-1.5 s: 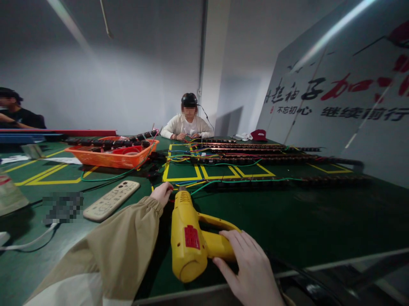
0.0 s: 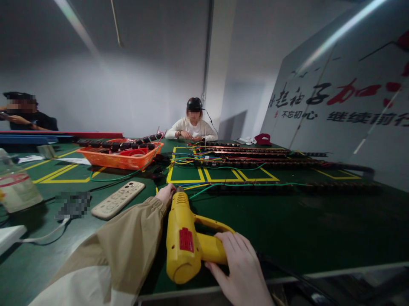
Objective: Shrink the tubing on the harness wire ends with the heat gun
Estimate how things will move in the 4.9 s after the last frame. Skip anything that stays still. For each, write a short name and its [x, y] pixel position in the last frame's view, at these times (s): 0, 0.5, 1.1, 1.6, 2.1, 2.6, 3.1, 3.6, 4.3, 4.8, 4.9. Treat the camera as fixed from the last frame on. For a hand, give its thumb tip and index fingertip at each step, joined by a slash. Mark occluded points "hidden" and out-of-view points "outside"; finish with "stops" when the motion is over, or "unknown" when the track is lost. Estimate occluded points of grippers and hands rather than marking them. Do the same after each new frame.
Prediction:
yellow heat gun: [189, 240] [200, 237] [216, 229] [189, 239] [200, 238] [216, 231] [203, 235] [199, 237] stops
right hand: [213, 258]/[214, 239] [222, 256]/[226, 237] [238, 250]/[241, 234] [211, 259]/[214, 238] [223, 257]/[226, 236] [236, 254]/[242, 234] [221, 256]/[229, 235] [216, 259]/[220, 230] [189, 289]/[202, 231] [180, 289]/[195, 212] [182, 286]/[195, 211]

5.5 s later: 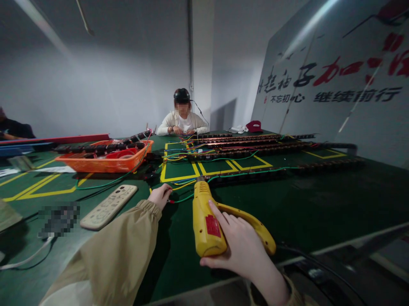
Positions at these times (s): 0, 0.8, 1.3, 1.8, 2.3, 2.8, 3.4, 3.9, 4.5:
yellow heat gun: [213, 221] [187, 240] [193, 241] [213, 223] [217, 218] [197, 234] [200, 238] [215, 223] [214, 222]
right hand: [201, 266]/[211, 201] [170, 305]/[182, 217] [183, 305]/[189, 218] [203, 276]/[209, 205] [203, 262]/[215, 202] [183, 297]/[196, 213] [191, 298]/[196, 217] [203, 274]/[211, 205] [202, 270]/[213, 205]

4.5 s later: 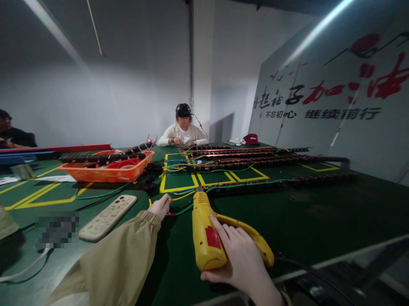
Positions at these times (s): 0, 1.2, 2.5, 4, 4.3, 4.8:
yellow heat gun: [213, 233] [195, 253] [213, 233] [198, 246] [208, 236] [211, 234]
right hand: [201, 284]/[211, 216] outside/[191, 231] [200, 281]/[213, 217] outside/[196, 226] [197, 290]/[208, 219] [197, 286]/[210, 218]

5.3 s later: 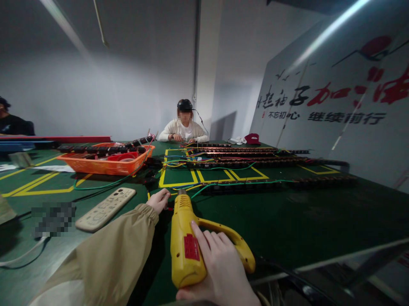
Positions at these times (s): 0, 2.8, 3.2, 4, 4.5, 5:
yellow heat gun: [192, 242] [190, 243] [182, 249] [205, 230] [209, 230] [193, 242]
right hand: outside/[192, 223] [213, 264]/[207, 238] [209, 269]/[202, 240] [228, 253]/[224, 227] [233, 252]/[233, 232] [218, 262]/[220, 240]

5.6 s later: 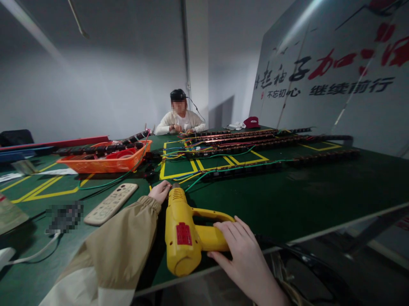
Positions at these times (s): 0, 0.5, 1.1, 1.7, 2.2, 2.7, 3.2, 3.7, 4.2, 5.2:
yellow heat gun: [187, 233] [187, 233] [204, 212] [201, 216] [198, 220] [199, 221] [195, 219] [194, 214] [192, 216] [201, 208]
left hand: [170, 185]/[170, 189] [171, 185]/[171, 188] [171, 185]/[171, 189] [175, 189]/[175, 193] [171, 187]/[178, 183] [175, 185]/[179, 180] [178, 192]/[179, 179] [171, 185]/[173, 184] [170, 176]/[171, 178] [175, 186]/[174, 178]
right hand: [212, 250]/[212, 228] [213, 249]/[213, 228] [225, 230]/[228, 215] [223, 233]/[225, 218] [220, 235]/[221, 218] [221, 235]/[221, 218] [215, 233]/[217, 216] [213, 230]/[216, 213] [214, 229]/[215, 212] [217, 224]/[223, 201]

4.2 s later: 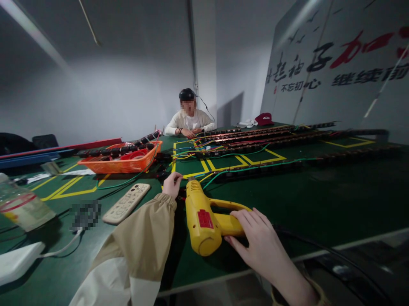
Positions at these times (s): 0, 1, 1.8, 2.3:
yellow heat gun: [207, 218] [217, 210] [201, 222] [215, 217]
left hand: [182, 177]/[183, 178] [187, 187]/[186, 179] stops
right hand: [231, 234]/[231, 215] [233, 227]/[240, 204] [221, 237]/[225, 221] [233, 233]/[235, 213]

